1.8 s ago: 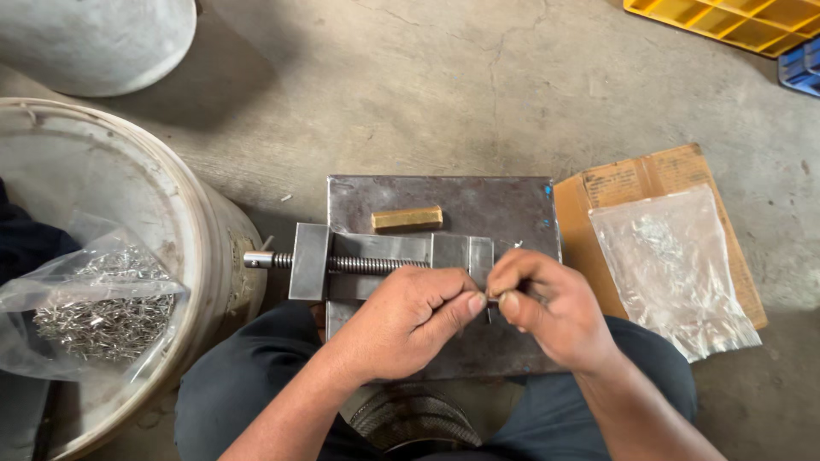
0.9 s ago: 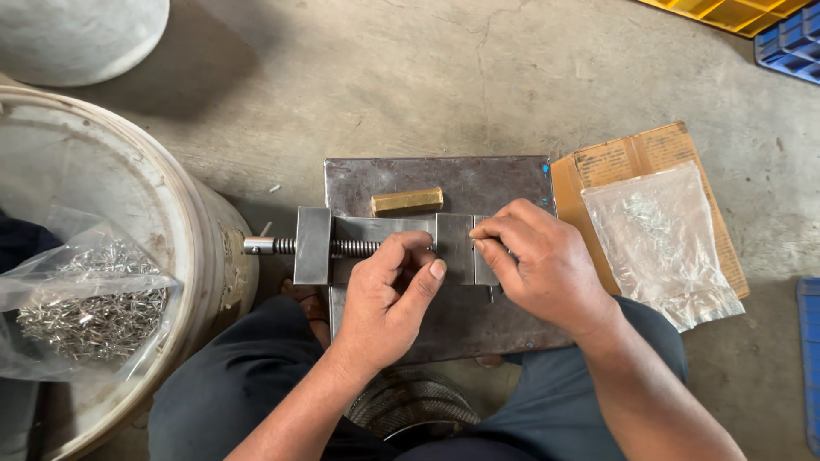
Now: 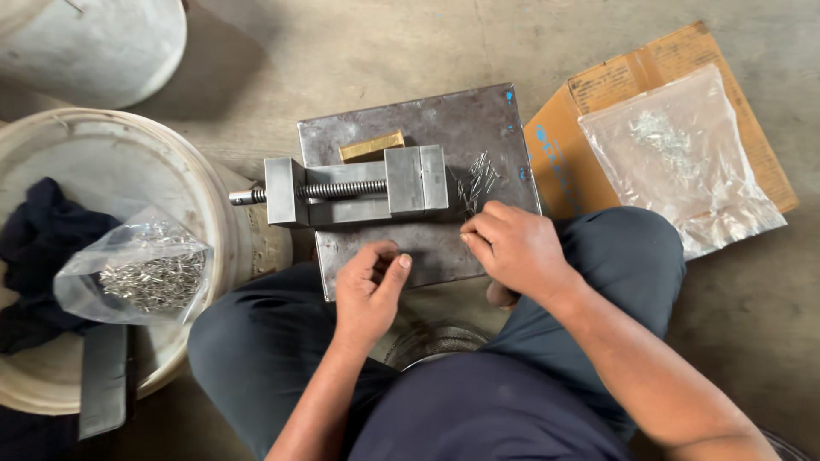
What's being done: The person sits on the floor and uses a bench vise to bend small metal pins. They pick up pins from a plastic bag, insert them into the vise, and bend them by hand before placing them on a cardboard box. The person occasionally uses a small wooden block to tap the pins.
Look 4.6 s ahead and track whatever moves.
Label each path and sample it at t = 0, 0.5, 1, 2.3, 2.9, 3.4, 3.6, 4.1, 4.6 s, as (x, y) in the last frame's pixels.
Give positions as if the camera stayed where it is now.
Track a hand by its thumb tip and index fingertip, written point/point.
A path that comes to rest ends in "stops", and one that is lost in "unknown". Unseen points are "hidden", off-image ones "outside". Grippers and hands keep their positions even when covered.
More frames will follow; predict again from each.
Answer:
small metal pin: (463, 230) (467, 257) (456, 214) hidden hidden hidden hidden hidden hidden
small metal pin: hidden hidden hidden (465, 234) (451, 254) (434, 255) (426, 193) (407, 182) (409, 177)
left hand: (407, 258)/(399, 250) (462, 265)/(460, 263) (442, 250)/(439, 254) (425, 251)/(419, 241) (441, 263)/(436, 244) (428, 257)/(426, 266) (424, 255)/(421, 256) stops
right hand: (463, 237)/(469, 234) (475, 252)/(470, 254) (468, 210)/(470, 208) (469, 239)/(474, 233) (463, 253)/(459, 255) (440, 255)/(444, 250) (438, 195)/(441, 188) (415, 182)/(419, 178) (416, 178)/(420, 173)

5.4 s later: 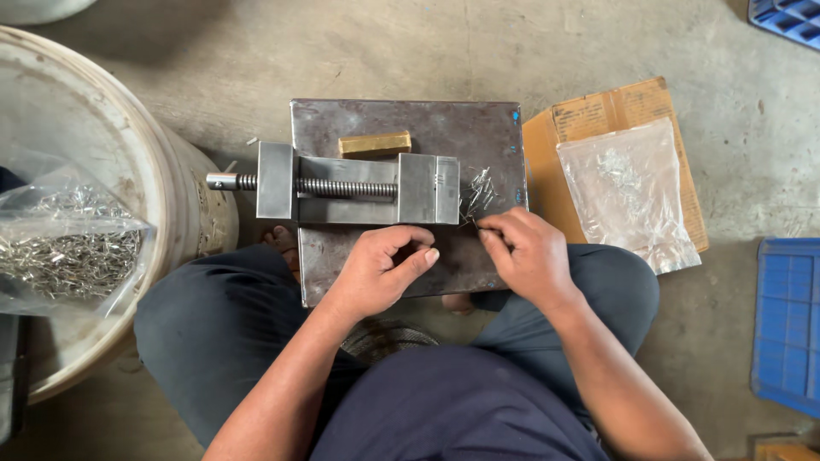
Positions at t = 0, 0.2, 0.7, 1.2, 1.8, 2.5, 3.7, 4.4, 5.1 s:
small metal pin: hidden (469, 223) (462, 243) (463, 238) (465, 252) (450, 261) (442, 176) hidden hidden
left hand: (434, 254)/(430, 244) (437, 255)/(431, 243) (451, 258)/(440, 243) (451, 249)/(432, 253) (457, 262)/(441, 248) (444, 260)/(447, 272) (439, 248)/(440, 256) (434, 239)/(440, 244) (443, 248)/(443, 248)
right hand: (483, 232)/(484, 223) (479, 229)/(478, 219) (470, 242)/(474, 241) (476, 242)/(476, 233) (471, 248)/(471, 242) (459, 266)/(458, 257) (447, 177)/(450, 171) (475, 241)/(471, 227) (475, 240)/(477, 231)

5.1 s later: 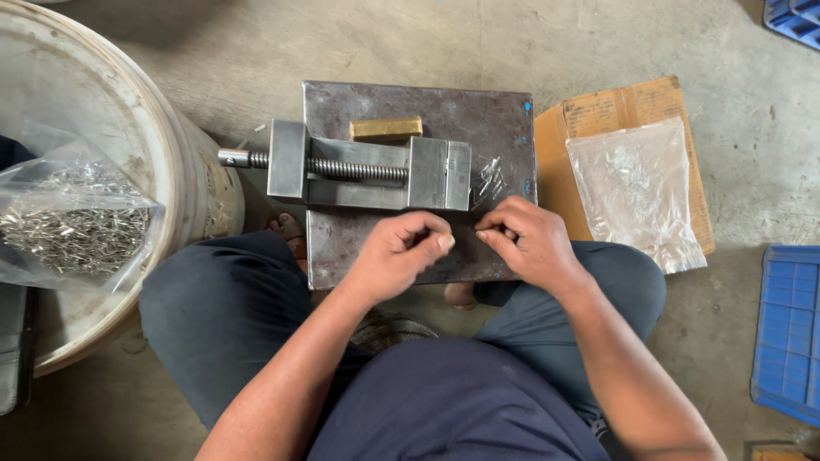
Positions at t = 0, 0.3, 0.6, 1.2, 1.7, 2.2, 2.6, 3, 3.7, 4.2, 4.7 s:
small metal pin: (478, 230) (459, 241) (457, 243) (448, 160) hidden hidden hidden hidden hidden hidden hidden
small pile of metal pins: (488, 182) (488, 182) (488, 182) (488, 182) (488, 182) (480, 190) (481, 219) stops
small metal pin: hidden hidden hidden hidden hidden hidden (498, 168) (498, 169) (460, 241) (459, 248) (457, 161)
left hand: (449, 242)/(449, 242) (459, 252)/(457, 252) (456, 253)/(452, 256) (449, 247)/(448, 248) (448, 243)/(450, 242) (445, 246)/(446, 238) (443, 245)/(442, 238) (444, 244)/(444, 238) (457, 252)/(460, 248) (458, 256)/(449, 262) (445, 245)/(450, 238)
right hand: (482, 234)/(484, 226) (465, 243)/(468, 237) (466, 246)/(465, 239) (457, 162)/(457, 155) (505, 164)/(499, 149) (463, 219)/(463, 165) (469, 274)/(466, 216) (500, 160)/(503, 151) (467, 236)/(472, 232) (464, 251)/(465, 243) (471, 160)/(472, 153)

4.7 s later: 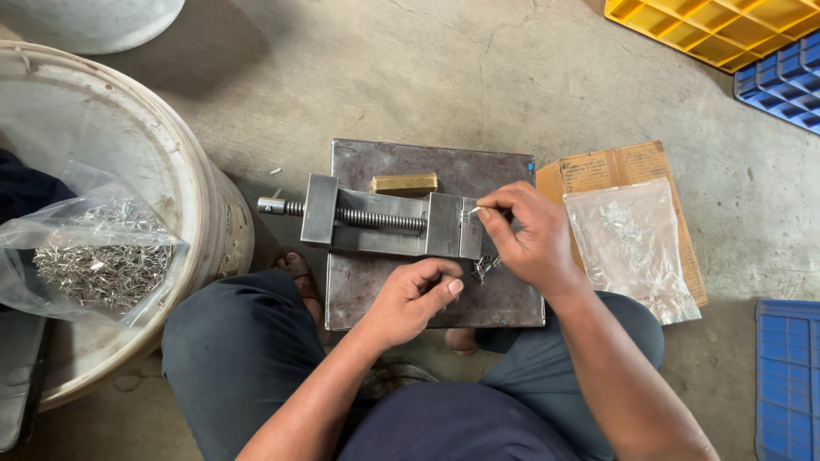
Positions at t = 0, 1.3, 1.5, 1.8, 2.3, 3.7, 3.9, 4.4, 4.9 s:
small metal pin: hidden hidden hidden hidden (491, 274) (467, 296) (473, 276) (463, 210) (461, 210)
left hand: (458, 286)/(462, 279) (456, 281)/(461, 271) (457, 282)/(462, 272) (457, 284)/(461, 276) (459, 286)/(462, 278) (468, 305)/(461, 302) (466, 298)/(461, 291) (461, 293)/(461, 283) (461, 293)/(460, 282)
right hand: (486, 210)/(487, 204) (490, 285)/(493, 276) (490, 285)/(493, 277) (509, 282)/(506, 271) (496, 277)/(496, 269) (478, 299)/(476, 286) (484, 277)/(485, 271) (473, 208)/(473, 203) (470, 212)/(471, 205)

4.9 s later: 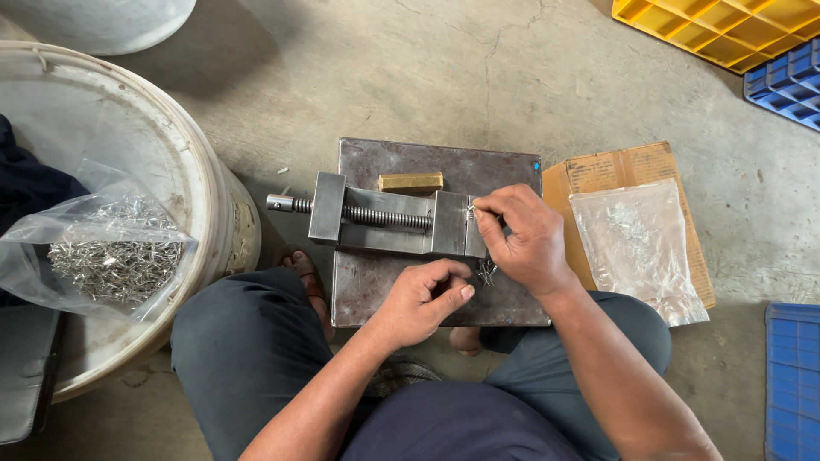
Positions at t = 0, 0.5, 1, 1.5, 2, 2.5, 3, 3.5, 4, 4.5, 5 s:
small metal pin: hidden hidden (489, 276) (482, 290) (479, 261) (472, 206) (469, 208) hidden hidden hidden hidden
small metal pin: hidden hidden hidden hidden hidden hidden hidden hidden hidden (489, 270) (479, 285)
right hand: (479, 209)/(480, 202) (504, 283)/(503, 273) (493, 280)/(495, 275) (500, 287)/(495, 289) (489, 264)/(494, 257) (479, 208)/(481, 202) (477, 211)/(476, 203) (508, 237)/(506, 226) (495, 277)/(497, 260) (494, 276)/(499, 269) (489, 283)/(490, 275)

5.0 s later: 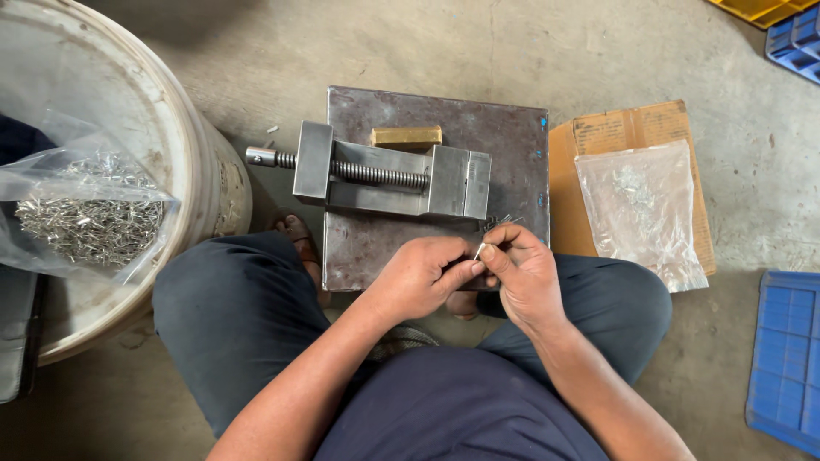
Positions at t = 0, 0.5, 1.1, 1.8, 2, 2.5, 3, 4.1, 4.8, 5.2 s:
small metal pin: (479, 252) (482, 227) (470, 156) hidden hidden hidden hidden hidden hidden hidden
small metal pin: hidden hidden hidden hidden hidden (485, 241) (469, 255) (467, 165) hidden hidden
left hand: (480, 268)/(479, 257) (471, 255)/(470, 246) (465, 253)/(465, 235) (463, 247)/(463, 231) (462, 249)/(463, 231) (466, 255)/(465, 237) (470, 265)/(471, 263) (467, 259)/(466, 253) (461, 253)/(462, 243) (466, 257)/(465, 246)
right hand: (490, 251)/(491, 242) (494, 227)/(499, 220) (480, 159)/(482, 152) (504, 231)/(503, 218) (491, 244)/(493, 233) (488, 249)/(491, 237) (478, 255)/(480, 248) (476, 169)/(477, 160) (494, 239)/(495, 223) (486, 241)/(493, 230)

